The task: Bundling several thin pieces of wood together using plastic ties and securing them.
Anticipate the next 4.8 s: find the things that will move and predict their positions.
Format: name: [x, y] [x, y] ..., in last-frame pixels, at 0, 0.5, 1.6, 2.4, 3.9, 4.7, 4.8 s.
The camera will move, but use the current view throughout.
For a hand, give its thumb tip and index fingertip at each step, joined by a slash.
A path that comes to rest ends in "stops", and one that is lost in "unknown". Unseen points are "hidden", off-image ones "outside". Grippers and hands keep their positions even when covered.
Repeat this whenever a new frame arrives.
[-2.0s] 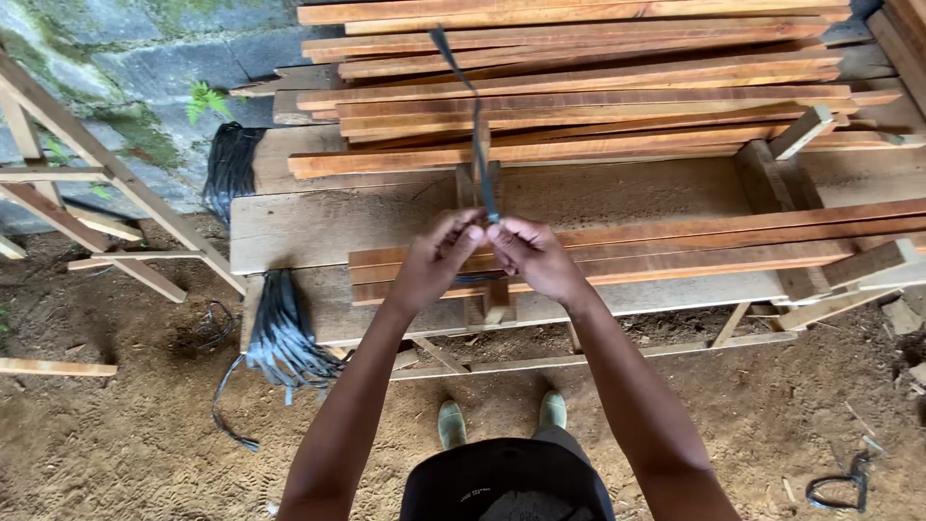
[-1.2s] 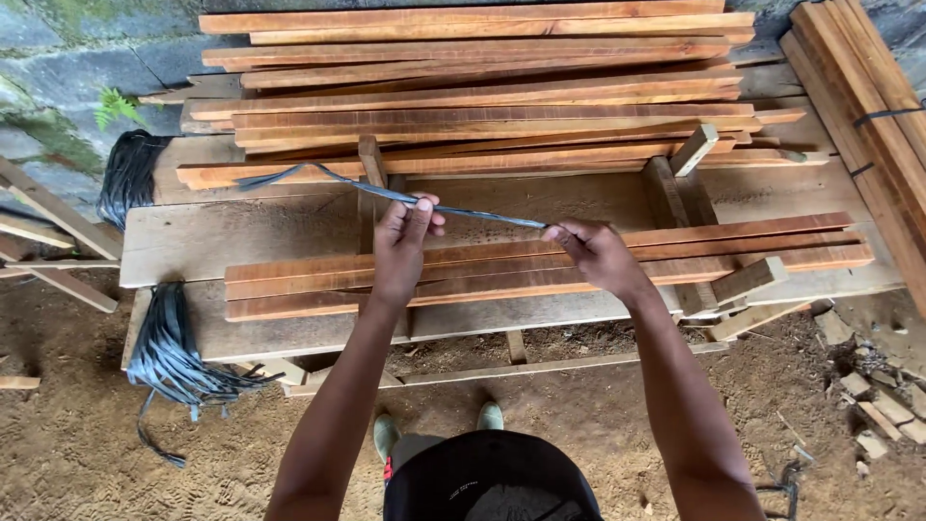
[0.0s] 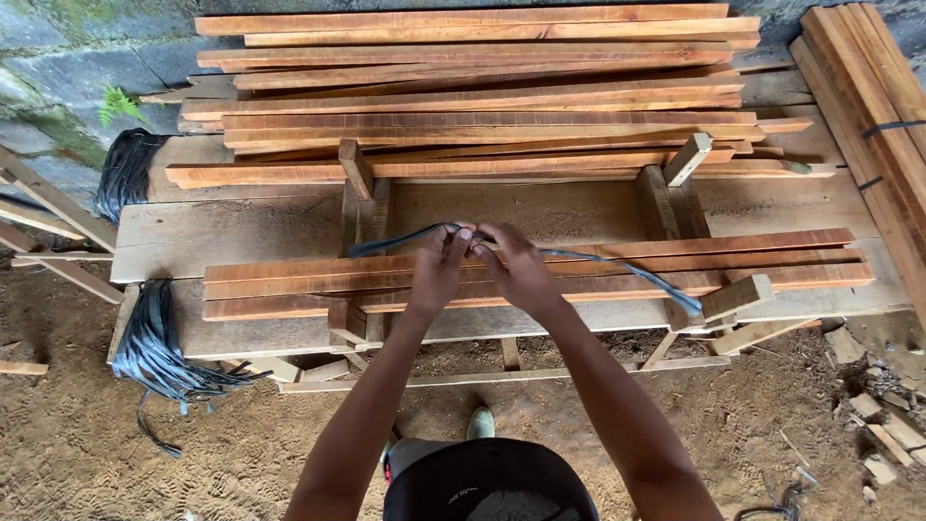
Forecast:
dark blue plastic tie strip: [528, 249] [504, 230] [478, 191] [449, 253] [433, 256] [415, 268] [416, 263]
left hand: [464, 233]/[474, 231] [404, 217]/[415, 214] [377, 212]/[384, 214] [409, 325]/[410, 331] [420, 337]/[425, 342] [357, 273]/[361, 277] [353, 260]/[358, 269]
right hand: [477, 247]/[475, 226] [476, 228]/[472, 223] [492, 199]/[492, 193] [476, 233]/[474, 231] [436, 277]/[436, 273] [423, 254]/[406, 243] [423, 250]/[408, 237]

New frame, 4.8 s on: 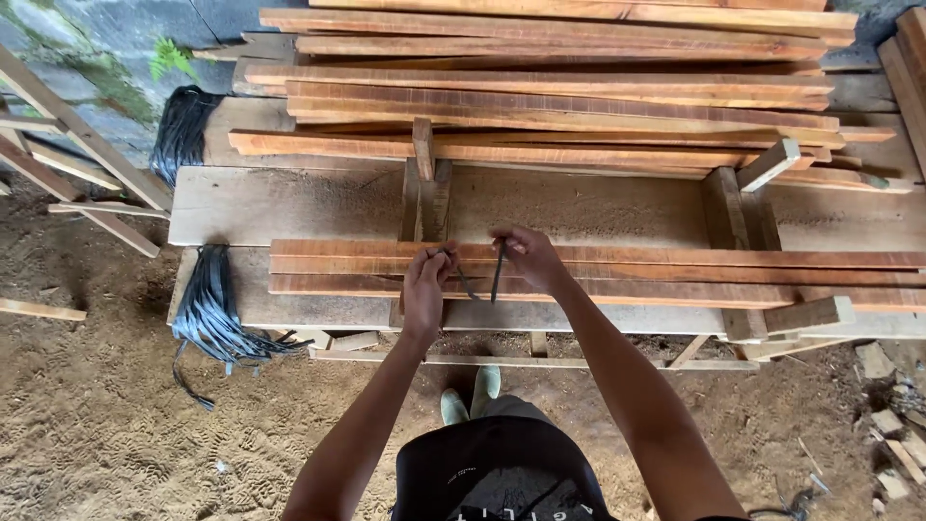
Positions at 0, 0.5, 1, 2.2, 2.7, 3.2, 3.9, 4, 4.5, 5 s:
dark blue plastic tie strip: [498, 260] [466, 277] [473, 244] [472, 245] [471, 240] [477, 241] [469, 253] stops
left hand: [440, 255]/[445, 264] [422, 204]/[445, 206] [467, 253]/[479, 249] [470, 218]/[475, 216] [475, 217]/[481, 211] [485, 237]/[483, 228] [464, 228]/[468, 230] [461, 228]/[465, 234] [461, 216]/[461, 215] [471, 216]/[475, 223]
right hand: [501, 247]/[487, 232] [487, 218]/[487, 232] [485, 200]/[488, 211] [480, 215]/[481, 204] [488, 217]/[489, 208] [496, 211]/[492, 207] [479, 225]/[477, 220] [477, 225]/[476, 220] [476, 225]/[475, 215] [482, 202]/[484, 207]

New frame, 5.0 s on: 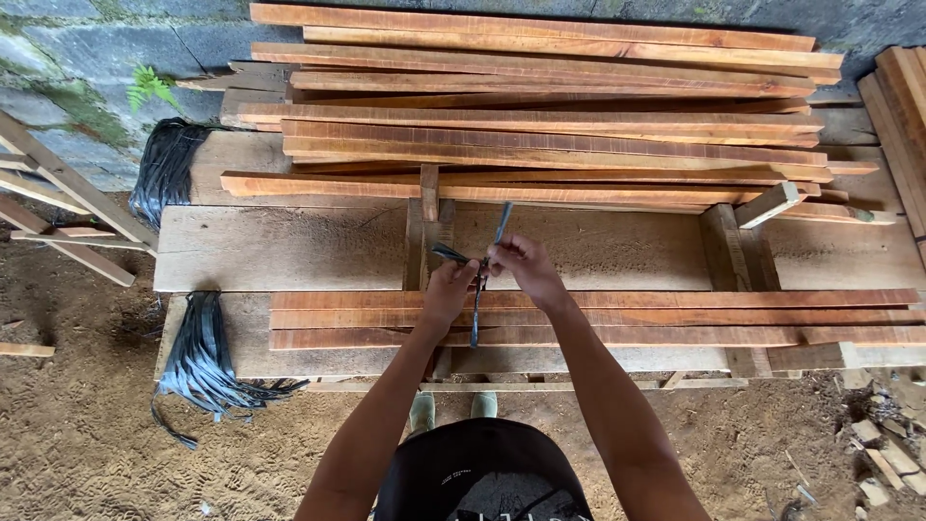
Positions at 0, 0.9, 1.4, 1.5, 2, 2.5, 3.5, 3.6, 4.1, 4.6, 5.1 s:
dark blue plastic tie strip: [477, 294] [479, 296] [482, 297] [482, 297] [481, 299] [479, 299] [479, 302] [478, 305] [478, 301] [475, 309] [472, 313]
left hand: [477, 261]/[480, 265] [459, 268]/[464, 271] [474, 270]/[476, 266] [472, 271]/[474, 269] [464, 277]/[459, 272] [461, 270]/[463, 271] [467, 252]/[481, 264] [468, 257]/[481, 269] [455, 287]/[467, 301] [455, 300]/[464, 320] [453, 298]/[468, 309]
right hand: [490, 250]/[492, 254] [494, 252]/[489, 256] [487, 263]/[488, 263] [488, 261]/[489, 264] [490, 255]/[492, 265] [488, 274]/[481, 261] [483, 260]/[487, 267] [482, 262]/[488, 267] [484, 265]/[484, 268] [479, 263]/[484, 263] [494, 247]/[478, 261]

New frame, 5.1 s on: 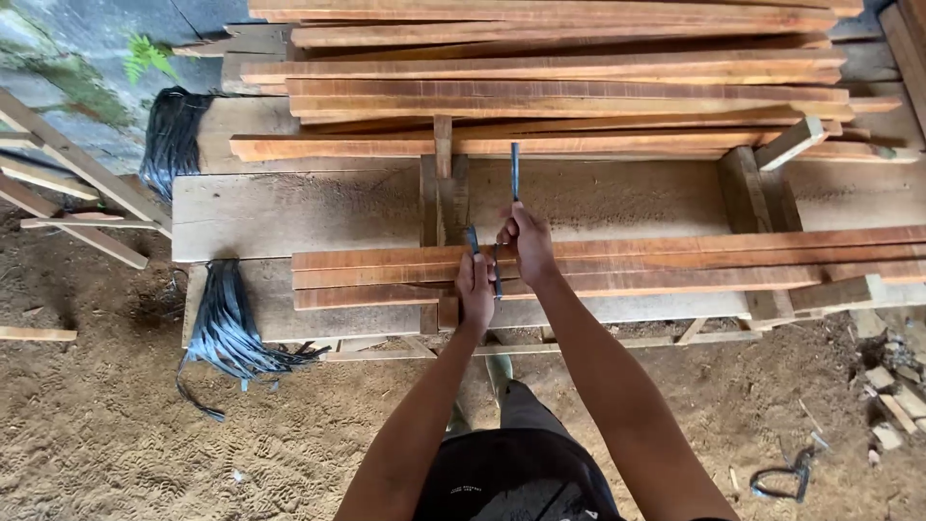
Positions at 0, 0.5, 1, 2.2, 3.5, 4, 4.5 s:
dark blue plastic tie strip: [496, 269] [496, 255] [492, 249] [488, 252] [490, 261] stops
left hand: [477, 256]/[492, 266] [483, 238]/[503, 242] [488, 241]/[501, 261] [487, 240]/[499, 261] [488, 257]/[501, 272] [479, 250]/[495, 266] [482, 262]/[500, 268]
right hand: [518, 202]/[501, 217] [494, 187]/[499, 201] [498, 187]/[511, 201] [485, 209]/[487, 224] [484, 205]/[485, 223] [492, 197]/[486, 215] [481, 201]/[483, 217]

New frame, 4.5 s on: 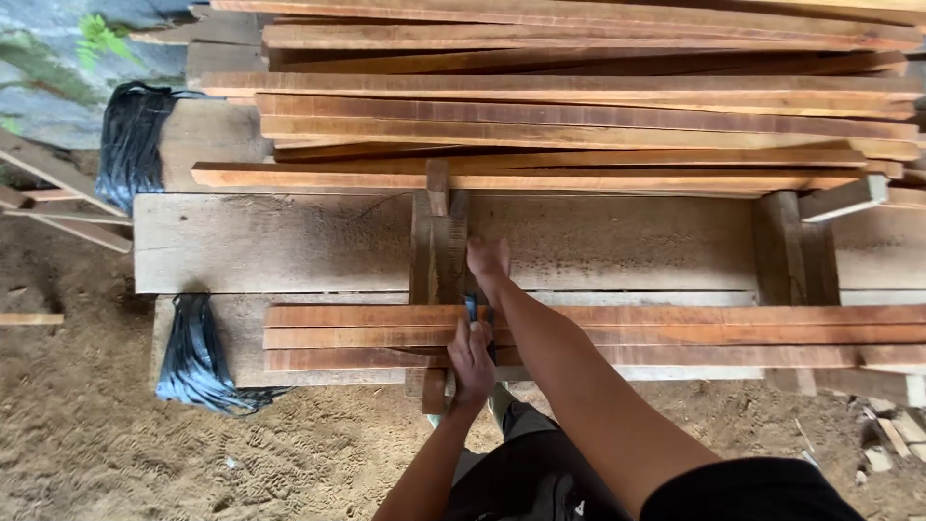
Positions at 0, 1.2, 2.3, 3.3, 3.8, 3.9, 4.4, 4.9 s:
left hand: [468, 324]/[489, 329] [461, 314]/[482, 317] [461, 310]/[477, 329] [473, 308]/[491, 324] [478, 282]/[477, 288] [471, 281]/[470, 284] [461, 264]/[462, 277] [461, 263]/[472, 276]
right hand: [476, 233]/[477, 250] [480, 238]/[476, 254] [480, 237]/[479, 257] [493, 231]/[489, 245] [525, 237]/[523, 268] [530, 268]/[525, 287] [498, 330]/[494, 327] [484, 330]/[481, 309]

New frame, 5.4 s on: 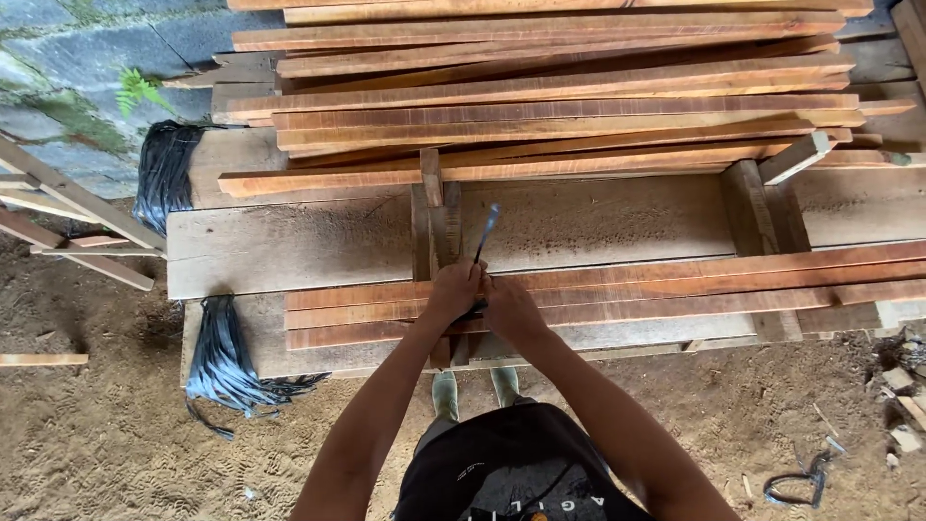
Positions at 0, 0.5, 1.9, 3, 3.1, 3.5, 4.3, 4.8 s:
left hand: [477, 271]/[475, 279] [479, 259]/[491, 269] [485, 268]/[489, 265] [482, 270]/[468, 260] [482, 271]/[469, 259] [473, 272]/[456, 263] [476, 276]/[470, 272] [484, 292]/[474, 281]
right hand: [488, 306]/[486, 280] [496, 305]/[489, 285] [484, 237]/[487, 220] [493, 272]/[485, 263] [493, 271]/[484, 263] [486, 274]/[484, 268] [487, 277]/[486, 279] [487, 274]/[485, 279]

